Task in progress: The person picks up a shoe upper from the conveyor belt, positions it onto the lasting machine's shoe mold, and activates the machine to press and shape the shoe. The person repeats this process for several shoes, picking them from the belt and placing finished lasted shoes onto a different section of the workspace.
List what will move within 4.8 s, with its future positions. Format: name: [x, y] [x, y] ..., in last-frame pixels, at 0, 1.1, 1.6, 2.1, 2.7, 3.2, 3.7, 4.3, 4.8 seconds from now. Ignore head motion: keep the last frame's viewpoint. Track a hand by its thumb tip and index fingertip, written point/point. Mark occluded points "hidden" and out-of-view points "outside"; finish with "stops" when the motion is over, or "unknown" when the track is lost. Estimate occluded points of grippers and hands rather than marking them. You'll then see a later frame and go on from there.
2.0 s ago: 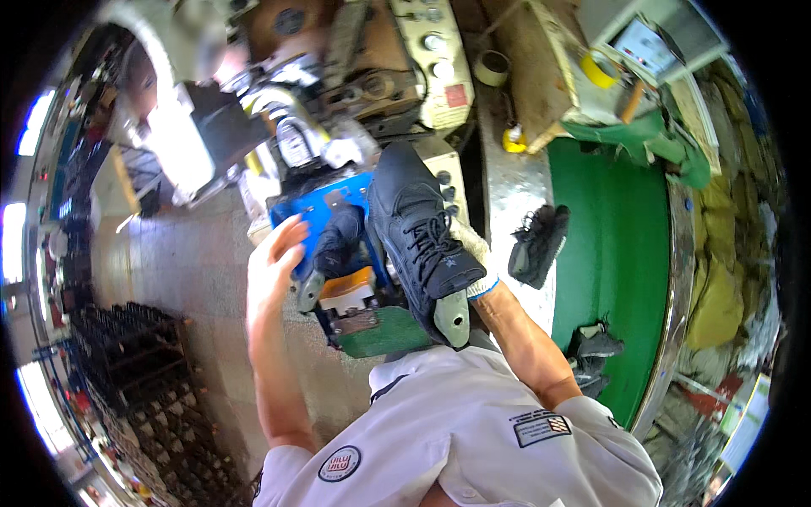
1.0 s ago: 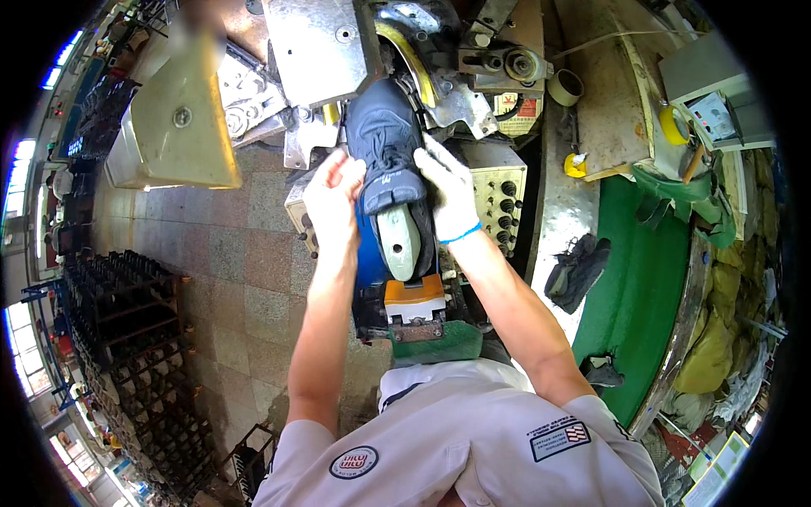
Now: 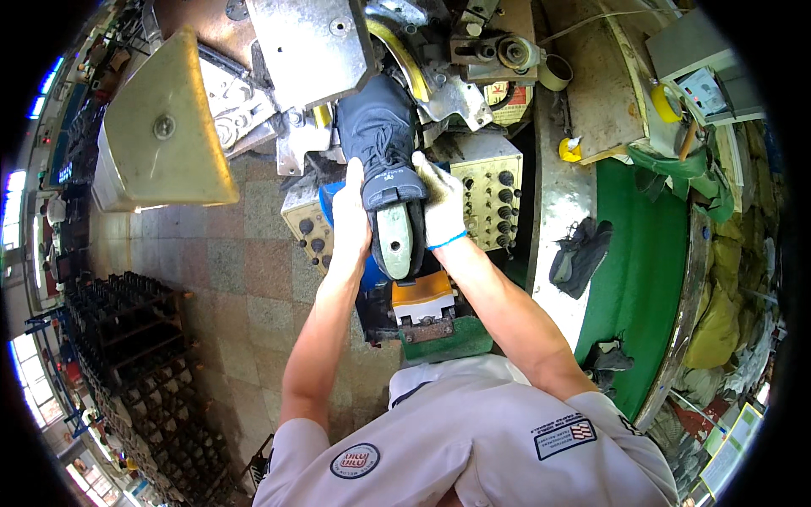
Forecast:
black lace-up shoe on last: [410, 245] [410, 245] [396, 310] [402, 373] [614, 329] [622, 349] [622, 349] [622, 349] hidden
black lace-up shoe on last: [387, 171] [400, 208] [400, 208] [400, 208] [381, 172] [486, 263] [543, 281] [591, 339] [591, 339]
left hand: [351, 165]/[383, 174] [371, 224]/[361, 216] [396, 285]/[389, 275] [370, 368]/[380, 331] [402, 193]/[377, 183] [492, 328]/[523, 283] [608, 287]/[599, 270] [511, 263]/[501, 243] [444, 290]/[437, 281]
right hand: [422, 161]/[408, 158] [506, 175]/[469, 169] [555, 249]/[543, 250] [538, 286]/[494, 257] [619, 290]/[607, 299] [628, 275]/[590, 246] [643, 301]/[628, 283] [644, 324]/[634, 337] [614, 199]/[608, 206]

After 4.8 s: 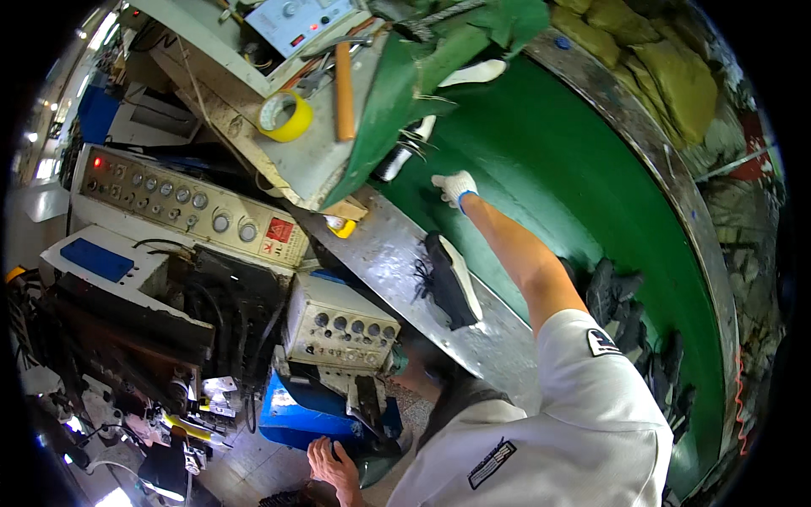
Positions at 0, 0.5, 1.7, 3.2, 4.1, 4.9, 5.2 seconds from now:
black lace-up shoe on last: [404, 150] [425, 159] [274, 444] [251, 418] [267, 426] [248, 454] hidden
left hand: [335, 446]/[328, 443] [334, 442]/[327, 439] [245, 436]/[247, 433] [242, 429]/[256, 416] [248, 441]/[263, 428] [262, 455]/[258, 461] [254, 459]/[255, 463]
right hand: [433, 178]/[440, 186] [416, 139]/[417, 142] [270, 431]/[267, 416] [248, 407]/[249, 406] [263, 410]/[266, 395] [478, 172]/[479, 178] [457, 98]/[464, 112]

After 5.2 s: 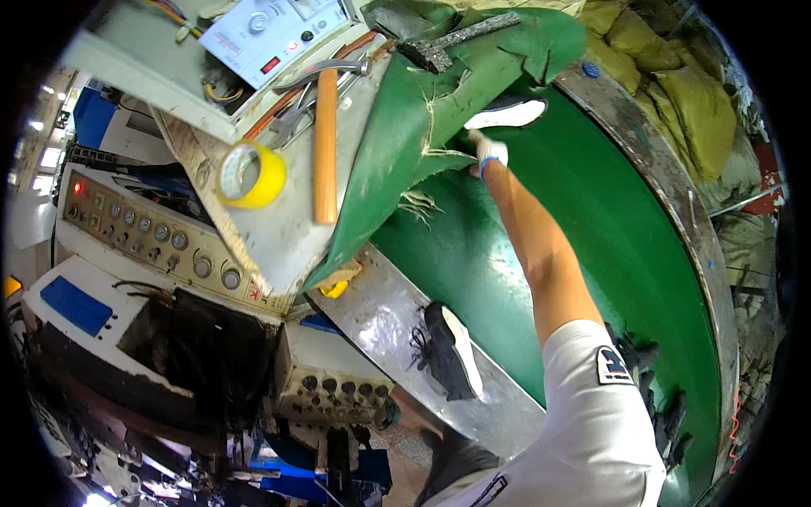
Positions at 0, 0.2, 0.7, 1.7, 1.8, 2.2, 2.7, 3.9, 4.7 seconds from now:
black lace-up shoe on last: [506, 112] [520, 111] [498, 153] outside outside outside outside [222, 506] [227, 504]
left hand: outside outside outside [227, 488]/[219, 479] [231, 499]/[226, 485] [233, 490]/[233, 488] [212, 481]/[206, 479] [226, 483]/[242, 473] [243, 476]/[250, 461]
right hand: [472, 131]/[478, 147] [467, 103]/[493, 133] [510, 154]/[499, 150] [284, 506]/[281, 490] [277, 505]/[275, 490] [252, 487]/[254, 469] [228, 475]/[229, 458] [236, 465]/[240, 466] [230, 468]/[235, 468]

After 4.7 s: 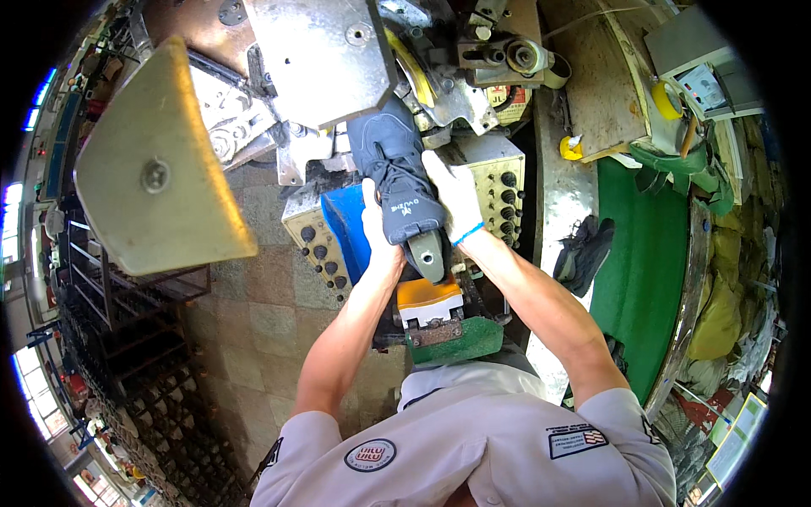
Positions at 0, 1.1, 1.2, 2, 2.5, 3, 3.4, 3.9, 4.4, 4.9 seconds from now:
black lace-up shoe on last: [438, 266] [438, 266] [438, 266] [438, 266] [394, 329] [473, 403] [613, 332] [641, 394] stops
black lace-up shoe on last: [398, 188] [397, 180] [398, 179] [406, 197] [406, 197] [406, 197] [406, 197] [386, 184] [533, 301] [564, 312]
left hand: [365, 188]/[396, 180] [357, 180]/[386, 178] [358, 180]/[387, 176] [404, 268]/[379, 253] [401, 308]/[388, 293] [400, 384]/[417, 349] [425, 243]/[371, 222] [412, 204]/[381, 184] [491, 314]/[511, 302] [603, 307]/[595, 291]
right hand: [426, 156]/[416, 164] [426, 156]/[418, 172] [426, 156]/[419, 172] [544, 208]/[510, 189] [562, 249]/[543, 238] [567, 301]/[503, 258] [619, 278]/[602, 271] [610, 274]/[611, 264] [619, 285]/[582, 253] [628, 325]/[611, 303]

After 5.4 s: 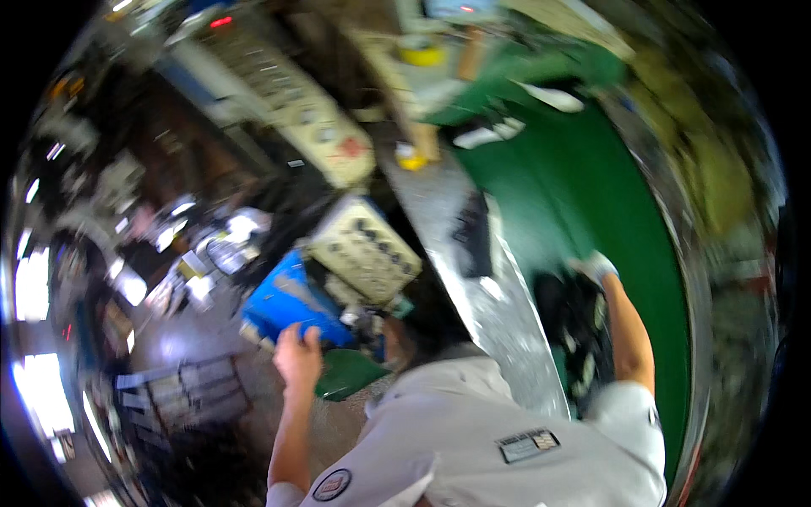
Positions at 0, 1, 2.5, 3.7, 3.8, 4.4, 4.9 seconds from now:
black lace-up shoe on last: [485, 132] [483, 134] [245, 291] [240, 282] [240, 280] [251, 280] [248, 305]
left hand: [311, 331]/[299, 326] [314, 338]/[307, 329] [220, 282]/[221, 279] [226, 293]/[249, 283] [227, 293]/[250, 283] [237, 294]/[256, 283] [230, 313]/[233, 303]
right hand: [567, 260]/[584, 263] [480, 122]/[482, 129] [250, 269]/[251, 261] [249, 263]/[249, 269] [248, 263]/[248, 269] [251, 263]/[254, 273] [244, 303]/[249, 290]

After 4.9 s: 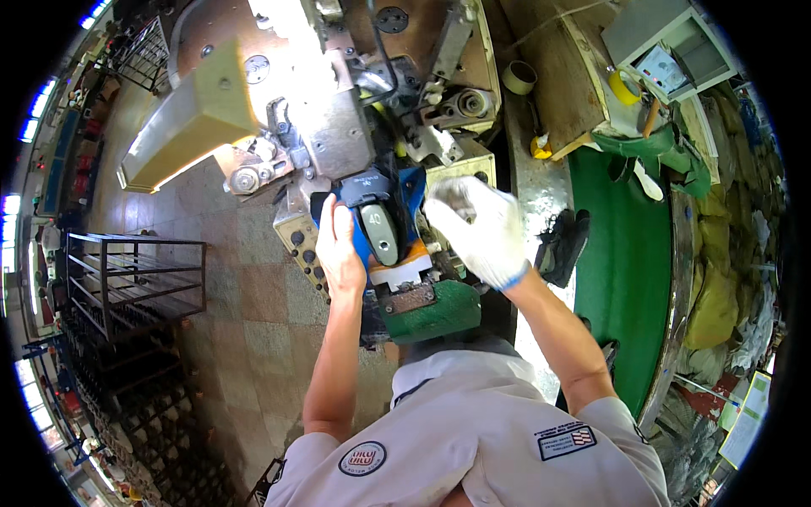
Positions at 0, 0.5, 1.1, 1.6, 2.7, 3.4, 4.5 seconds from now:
black lace-up shoe on last: [370, 209] [363, 177] [354, 188] [347, 180] [599, 319] stops
black shoe with white insole: [563, 246] [563, 246] [563, 246] [563, 246] [563, 246] [566, 262] [533, 325]
left hand: [344, 208]/[339, 195] [386, 202]/[355, 191] [378, 202]/[345, 195] [383, 202]/[363, 193] [443, 281]/[437, 268] [494, 256]/[485, 245] [497, 325]/[506, 271]
right hand: [432, 216]/[436, 200] [600, 391]/[595, 371] [640, 386]/[637, 369] [519, 258]/[508, 252] [592, 271]/[601, 278] [556, 288]/[580, 267] [536, 348]/[584, 308]

